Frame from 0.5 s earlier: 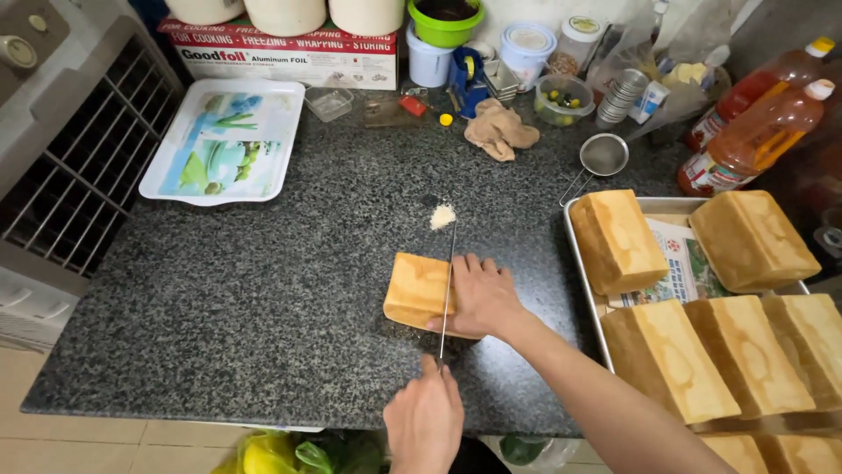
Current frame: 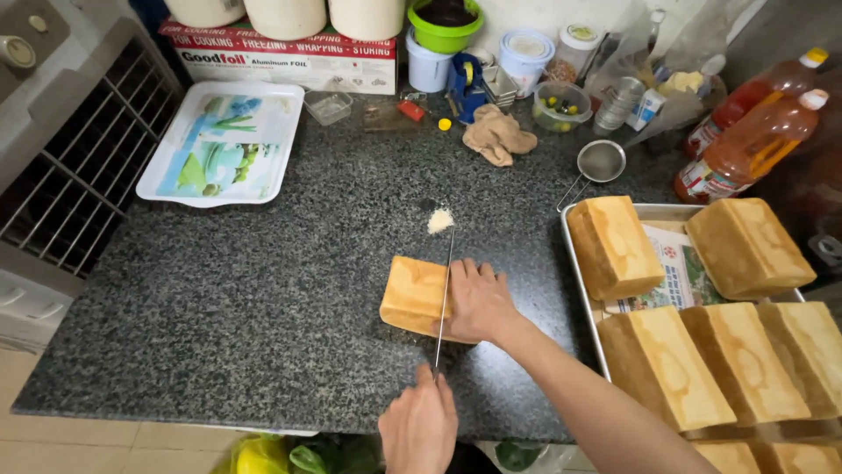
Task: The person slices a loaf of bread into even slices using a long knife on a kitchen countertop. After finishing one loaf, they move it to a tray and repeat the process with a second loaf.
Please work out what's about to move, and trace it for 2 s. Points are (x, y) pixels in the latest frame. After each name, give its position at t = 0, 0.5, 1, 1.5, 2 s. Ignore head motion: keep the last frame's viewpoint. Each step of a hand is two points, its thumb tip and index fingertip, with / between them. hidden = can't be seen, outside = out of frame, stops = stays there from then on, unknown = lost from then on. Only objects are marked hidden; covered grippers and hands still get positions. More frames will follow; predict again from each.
long bread knife: (443, 315) (440, 321) (432, 364) (437, 336) (429, 347)
left hand: (441, 379)/(424, 373) (439, 390)/(428, 400) (437, 423)/(421, 428) (436, 380)/(427, 391) (430, 397)/(420, 396)

